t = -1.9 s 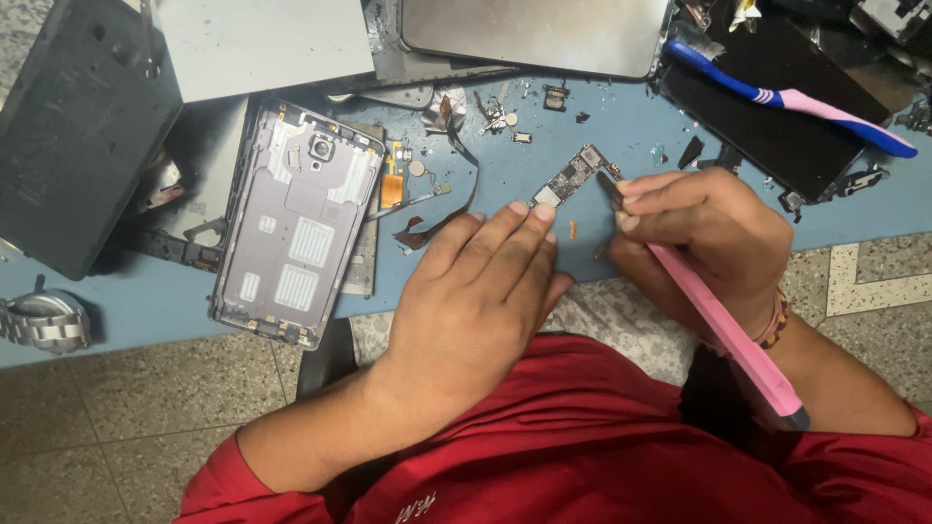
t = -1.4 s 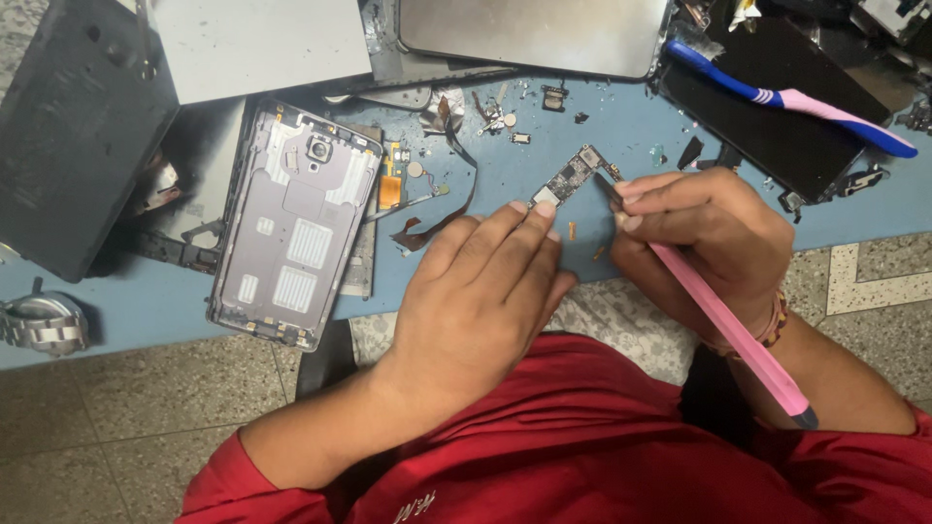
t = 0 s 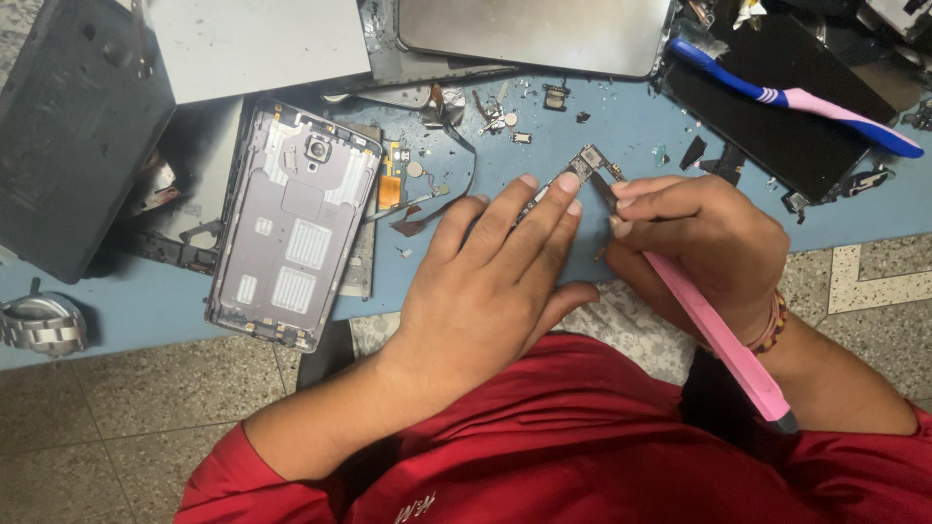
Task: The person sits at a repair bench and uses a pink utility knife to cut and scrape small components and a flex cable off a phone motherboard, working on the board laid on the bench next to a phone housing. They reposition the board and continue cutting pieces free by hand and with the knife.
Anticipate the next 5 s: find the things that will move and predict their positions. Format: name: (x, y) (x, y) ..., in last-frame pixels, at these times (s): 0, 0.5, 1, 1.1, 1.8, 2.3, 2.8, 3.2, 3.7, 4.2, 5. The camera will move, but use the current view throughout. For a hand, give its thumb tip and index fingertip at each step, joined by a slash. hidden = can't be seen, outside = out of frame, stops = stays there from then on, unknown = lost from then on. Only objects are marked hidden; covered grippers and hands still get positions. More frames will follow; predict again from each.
pink utility knife: (705, 314) (696, 309) (744, 279) (753, 276) (765, 267) (777, 252) (784, 244) (783, 250) (780, 256) (782, 245) (770, 258)
right hand: (596, 244)/(619, 233) (592, 245)/(613, 234) (619, 198)/(643, 188) (622, 196)/(645, 189) (626, 187)/(652, 182) (626, 182)/(658, 178) (630, 177)/(661, 176) (629, 181)/(660, 183) stops

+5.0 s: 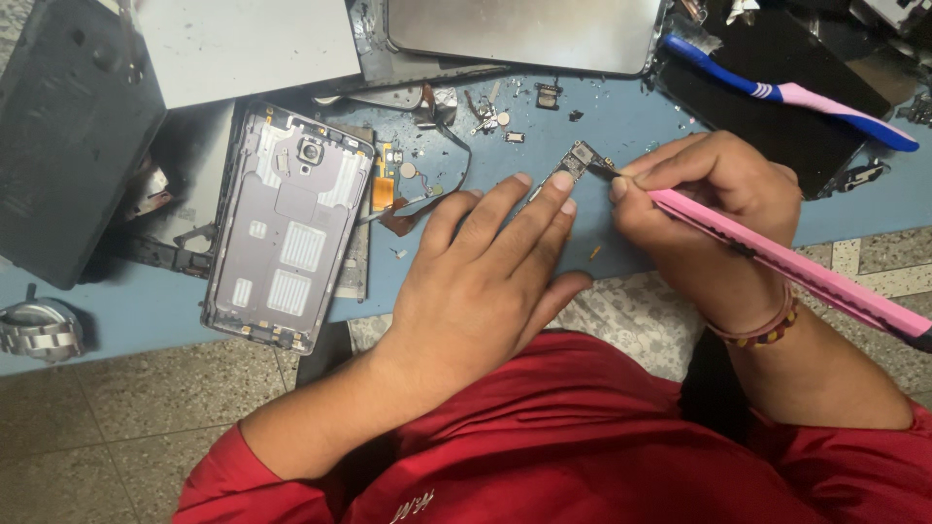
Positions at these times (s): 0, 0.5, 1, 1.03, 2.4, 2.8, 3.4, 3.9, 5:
pink utility knife: (769, 255) (682, 299) (686, 302) (685, 303) (760, 273) (796, 277) (755, 309) (718, 324) (702, 331)
L-shaped phone motherboard: (571, 166) (568, 166) (570, 168) (570, 169) (570, 165) (578, 167) (566, 186) (581, 175) (577, 175)
left hand: (582, 282)/(564, 205) (580, 286)/(560, 210) (578, 286)/(560, 213) (578, 286)/(560, 213) (576, 273)/(563, 209) (576, 278)/(569, 222) (531, 278)/(523, 234) (540, 277)/(534, 229) (538, 278)/(532, 234)
right hand: (620, 176)/(650, 181) (587, 211)/(608, 208) (586, 213)/(612, 211) (587, 213)/(612, 212) (638, 203)/(669, 193) (658, 212)/(691, 206) (611, 264)/(623, 240) (590, 265)/(611, 251) (585, 268)/(598, 255)

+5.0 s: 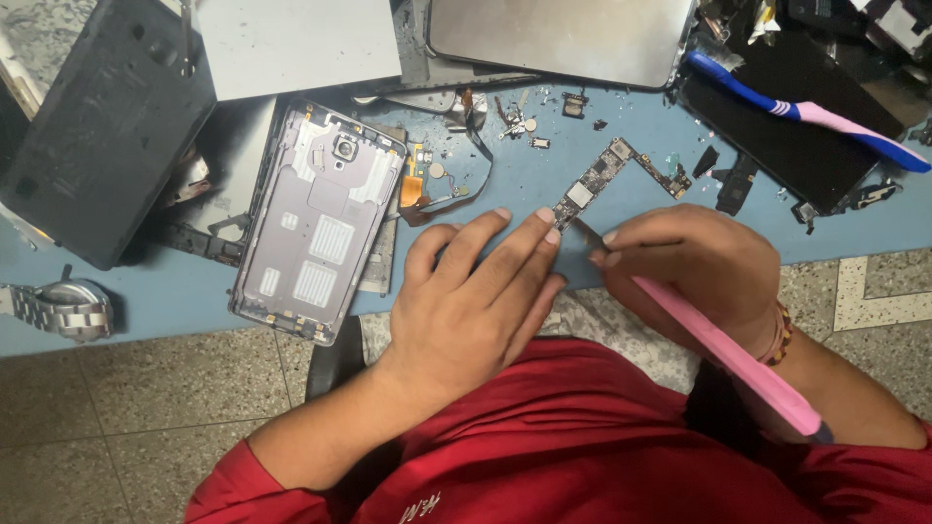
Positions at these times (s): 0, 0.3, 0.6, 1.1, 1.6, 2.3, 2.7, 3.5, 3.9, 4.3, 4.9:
pink utility knife: (711, 335) (725, 324) (714, 320) (701, 315) (710, 314) (794, 262) (803, 263) (767, 275) (762, 287) (801, 294) (838, 304)
L-shaped phone motherboard: (593, 180) (595, 180) (593, 176) (595, 175) (598, 179) (598, 180) (599, 181) (594, 180) (596, 177) (599, 179) (620, 189)
left hand: (552, 279)/(547, 236) (551, 283)/(550, 237) (555, 281)/(554, 234) (559, 282)/(555, 235) (559, 280)/(557, 236) (560, 283)/(559, 239) (559, 282)/(558, 237) (558, 281)/(557, 237) (557, 280)/(556, 236) (561, 283)/(560, 240) (544, 264)/(576, 205)
right hand: (598, 271)/(611, 259) (603, 264)/(624, 243) (598, 259)/(615, 239) (594, 250)/(610, 235) (591, 251)/(617, 233) (636, 210)/(662, 204) (647, 208)/(675, 202) (620, 212)/(646, 204) (623, 221)/(648, 213) (664, 233)/(689, 218) (685, 236)/(706, 228)

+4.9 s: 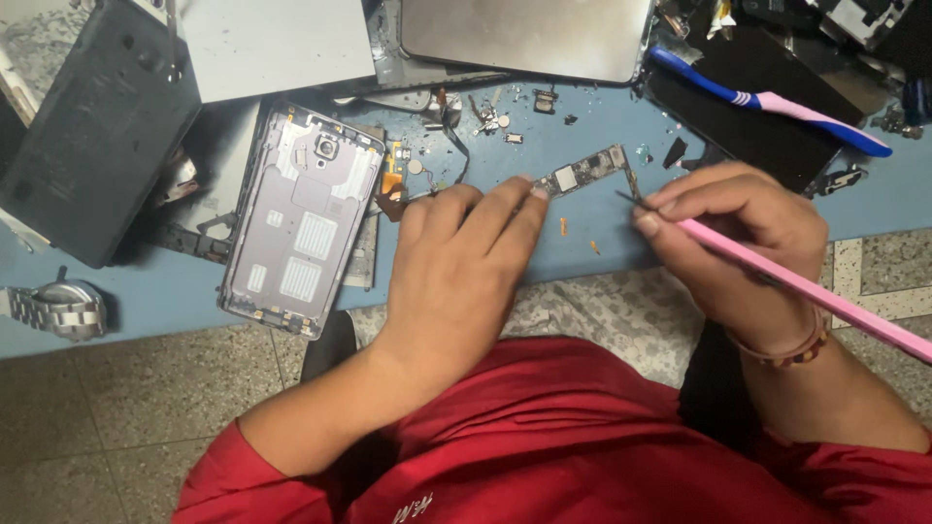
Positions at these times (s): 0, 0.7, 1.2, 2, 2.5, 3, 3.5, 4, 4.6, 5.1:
pink utility knife: (786, 277) (778, 312) (784, 285) (758, 249) (745, 266) (728, 276) (715, 286) (737, 281) (755, 290) (757, 292)
L-shaped phone motherboard: (580, 173) (594, 182) (593, 200) (586, 180) (589, 188) (588, 190) (587, 188) (600, 191) (600, 187) (608, 187)
left hand: (513, 248)/(539, 190) (564, 243)/(564, 184) (598, 254)/(573, 182) (604, 269)/(576, 186) (605, 271)/(578, 188) (602, 269)/(574, 187) (602, 266)/(575, 187) (608, 264)/(583, 186) (598, 260)/(592, 204) (590, 279)/(601, 241)
right hand: (646, 219)/(665, 210) (625, 276)/(643, 262) (642, 226)/(671, 214) (625, 197)/(647, 190) (620, 201)/(644, 200) (612, 208)/(638, 207) (602, 215)/(629, 215) (623, 203)/(654, 206) (638, 210)/(674, 210) (643, 215)/(678, 214)

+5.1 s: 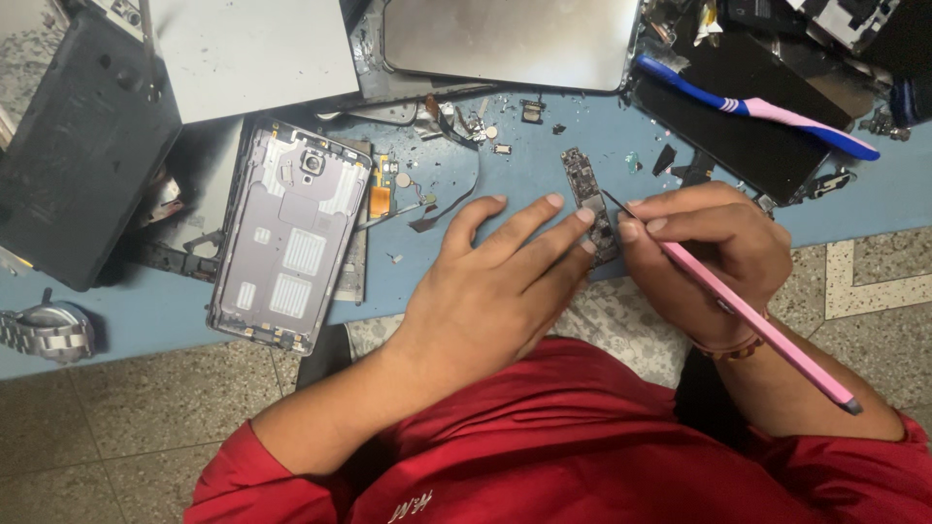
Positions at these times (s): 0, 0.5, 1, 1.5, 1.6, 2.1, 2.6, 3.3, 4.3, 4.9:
pink utility knife: (735, 303) (748, 294) (798, 266) (793, 271) (789, 271) (777, 280) (770, 284) stops
brown and black flex cable: (473, 186) (473, 186) (473, 186) (473, 186) (473, 186) (473, 186) (473, 186) (454, 171) (429, 179) (449, 183)
small orange flex strip: hidden hidden (554, 237) (554, 237) (554, 237) (554, 237) (554, 237) (507, 176) hidden hidden
left hand: (574, 291)/(584, 254) (566, 294)/(580, 271) (558, 289)/(575, 264) (515, 279)/(550, 237) (512, 285)/(545, 244) (527, 297)/(546, 259) (540, 303)/(546, 262) (542, 287)/(544, 214) (570, 302)/(517, 184) (565, 296)/(489, 171)
right hand: (625, 226)/(659, 227) (636, 217)/(672, 217) (689, 193)/(731, 188) (680, 201)/(719, 194) (674, 206)/(714, 195) (667, 210)/(703, 200) (659, 216)/(693, 207) stops

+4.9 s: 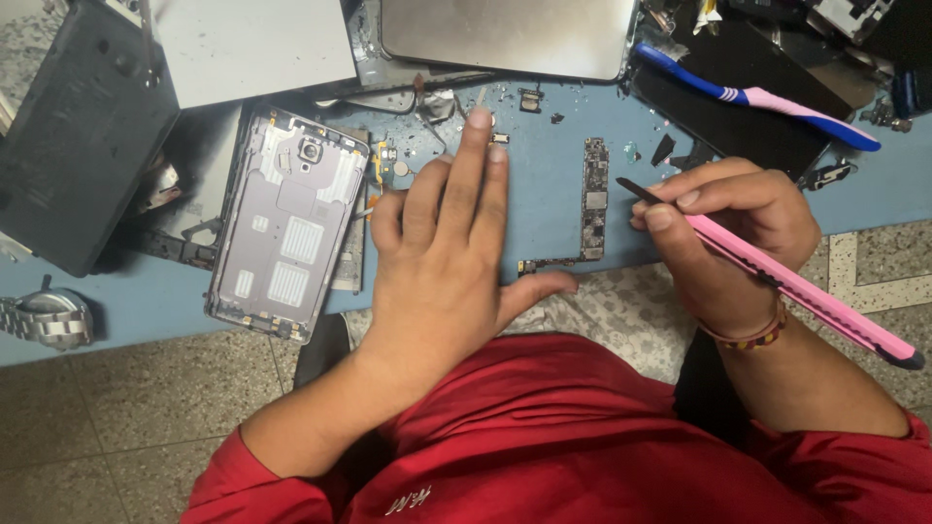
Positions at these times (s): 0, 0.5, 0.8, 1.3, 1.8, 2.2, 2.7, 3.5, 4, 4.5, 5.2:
pink utility knife: (775, 272) (775, 272) (775, 285) (762, 287) (753, 290) (734, 285) (597, 269) (523, 223) (663, 299) (653, 329) (609, 355)
L-shaped phone motherboard: (594, 199) (594, 199) (594, 200) (560, 178) (563, 184) (563, 189) (549, 200) stops
tiny metal component: hidden hidden hidden hidden hidden hidden hidden (493, 143) (508, 189) (524, 240) (530, 238)
left hand: (565, 287)/(487, 158) (550, 262)/(547, 229) (573, 287)/(571, 249) (517, 260)/(531, 218) (565, 294)/(561, 239) (561, 293)/(558, 248) (551, 294)/(547, 262) (548, 296)/(548, 262) (525, 263)/(517, 235) (513, 267)/(510, 243) (517, 251)/(521, 241)
right hand: (660, 207)/(691, 194) (659, 203)/(691, 193) (653, 220)/(689, 207) (638, 226)/(673, 214) (629, 222)/(654, 214) (602, 208)/(618, 176) (533, 152)/(537, 111) (510, 154)/(507, 135) (551, 218)/(563, 197) (529, 261)/(531, 237) (532, 244)/(543, 230)

